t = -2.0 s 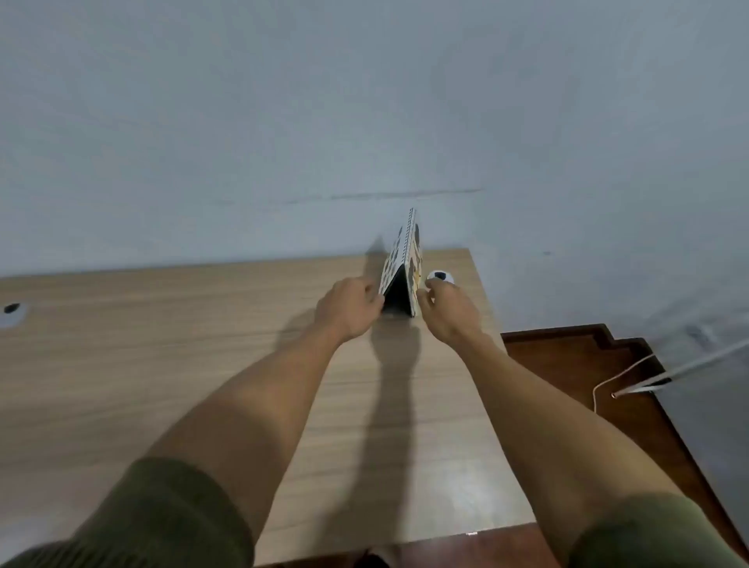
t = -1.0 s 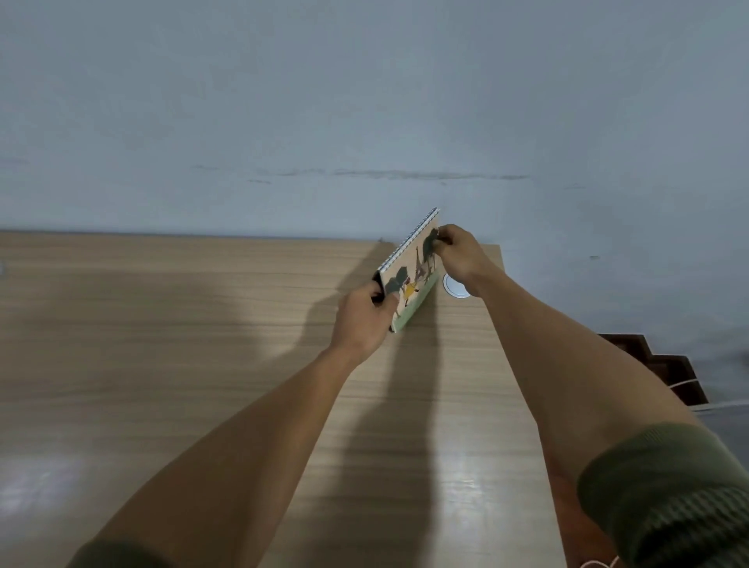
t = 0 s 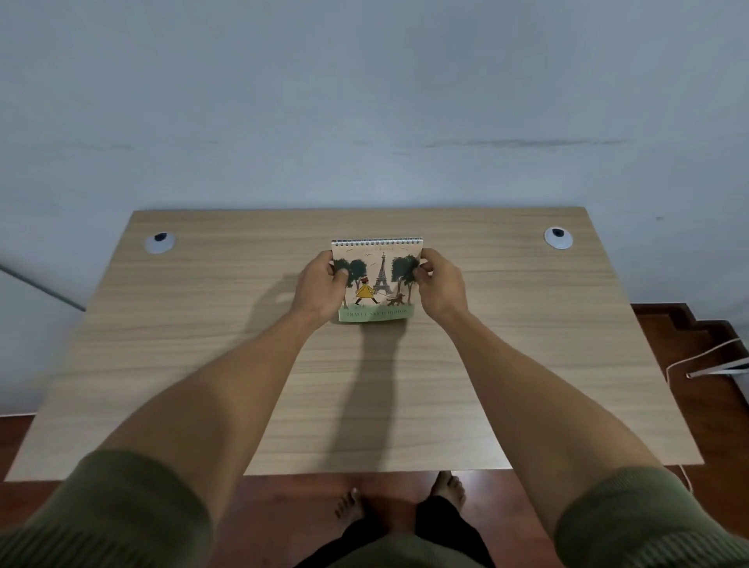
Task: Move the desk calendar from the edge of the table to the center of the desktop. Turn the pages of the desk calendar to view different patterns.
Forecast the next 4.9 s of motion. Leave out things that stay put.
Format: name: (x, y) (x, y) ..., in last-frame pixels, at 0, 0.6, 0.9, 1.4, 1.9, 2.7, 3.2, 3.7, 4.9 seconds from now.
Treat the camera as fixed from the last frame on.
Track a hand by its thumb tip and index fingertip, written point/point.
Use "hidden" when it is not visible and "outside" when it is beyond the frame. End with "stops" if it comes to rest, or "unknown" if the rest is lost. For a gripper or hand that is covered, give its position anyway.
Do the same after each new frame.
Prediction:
spiral-bound illustrated desk calendar: (377, 280) (349, 283) (349, 283) (351, 284) (351, 286) (345, 282) (345, 280) (351, 281) (352, 285)
left hand: (341, 271)/(345, 263) (311, 285)/(315, 265) (309, 287)/(314, 272) (302, 286)/(314, 284) (300, 289)/(316, 287) (305, 286)/(322, 278) (304, 285)/(322, 274) (305, 283)/(322, 272) (300, 287)/(321, 277)
right hand: (424, 273)/(411, 261) (396, 275)/(384, 264) (383, 285)/(387, 272) (378, 299)/(390, 299) (380, 306)/(395, 305) (401, 226)/(369, 232) (365, 263)/(350, 239) (376, 271)/(393, 231) (378, 303)/(393, 312)

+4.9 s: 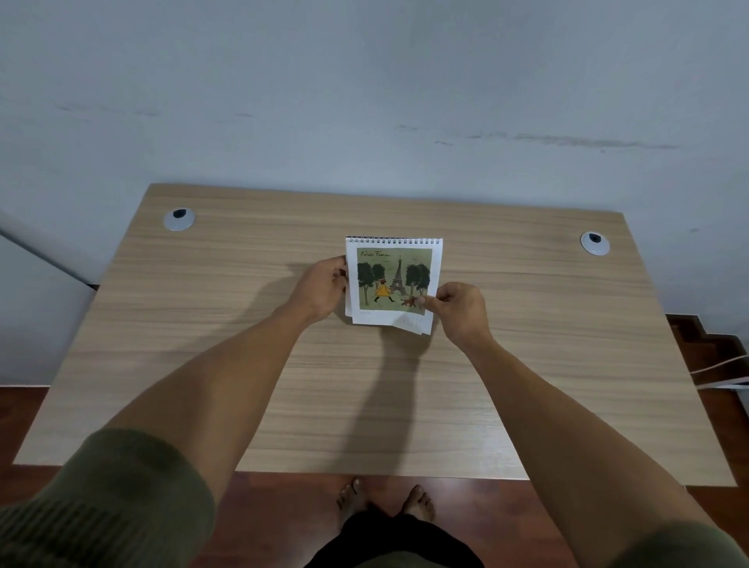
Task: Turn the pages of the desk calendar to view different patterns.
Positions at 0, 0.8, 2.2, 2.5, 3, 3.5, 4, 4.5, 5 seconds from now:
right hand: (419, 301)/(434, 311) (444, 229)/(431, 234) (417, 298)/(434, 288) (414, 299)/(433, 304) (419, 306)/(435, 315) (442, 253)/(425, 255) (424, 259)/(403, 234) (413, 272)/(389, 243) (428, 299)/(440, 287)

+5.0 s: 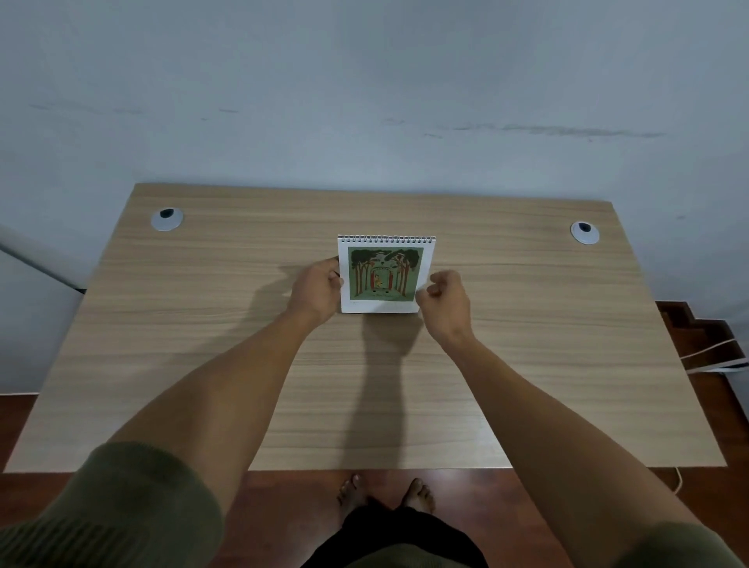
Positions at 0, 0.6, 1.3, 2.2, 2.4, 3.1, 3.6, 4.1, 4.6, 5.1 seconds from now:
spiral-bound illustrated desk calendar: (385, 274) (385, 280) (386, 280) (384, 276) (382, 275) (381, 275) (385, 276) (385, 278) (389, 278) (395, 286)
right hand: (422, 292)/(433, 280) (409, 304)/(427, 304) (423, 293)/(439, 308) (449, 186)/(420, 209) (401, 247)/(388, 230) (404, 258)/(413, 216) (412, 293)/(428, 288) (416, 292)/(431, 285) (426, 291)/(438, 296) (429, 282)/(427, 291)

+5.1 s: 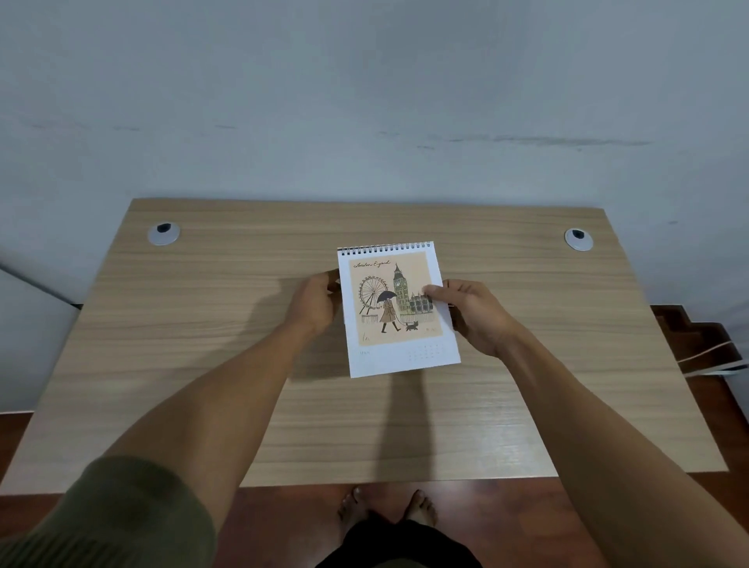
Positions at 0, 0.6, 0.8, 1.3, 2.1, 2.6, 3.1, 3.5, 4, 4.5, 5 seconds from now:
spiral-bound illustrated desk calendar: (392, 296) (384, 283) stops
right hand: (426, 293)/(425, 301) (424, 220)/(407, 217) (423, 259)/(394, 238) (408, 264)/(405, 247) (366, 276)/(370, 249) (408, 261)/(410, 260) (412, 296)/(439, 283) (410, 304)/(432, 298) (413, 308)/(431, 320) (439, 254)/(436, 262) (444, 199)/(421, 207)

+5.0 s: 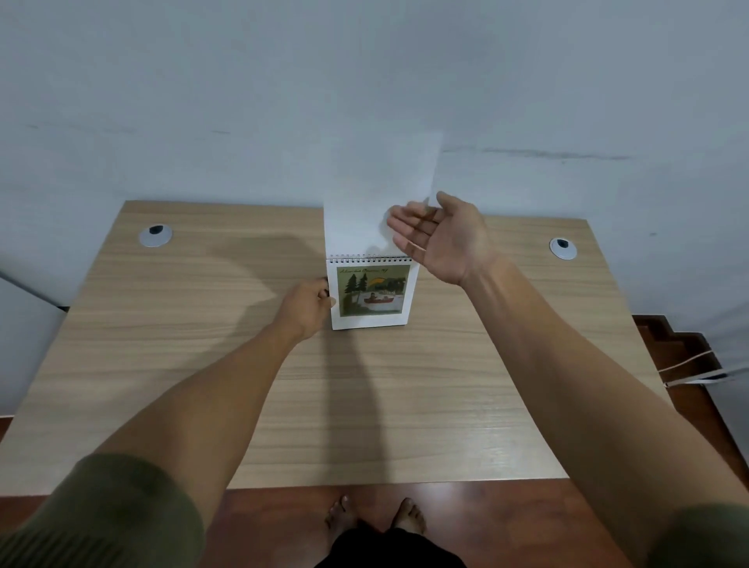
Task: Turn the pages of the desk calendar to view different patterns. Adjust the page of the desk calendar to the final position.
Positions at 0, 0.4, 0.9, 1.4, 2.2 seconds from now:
left hand: (327, 302)/(332, 303) (328, 301)/(335, 300) (330, 300)/(337, 296) (332, 318)/(337, 302) (332, 304)/(333, 294)
right hand: (431, 205)/(409, 212) (396, 278)/(373, 252) (390, 279)/(373, 235) (426, 315)/(415, 293) (403, 306)/(396, 294)

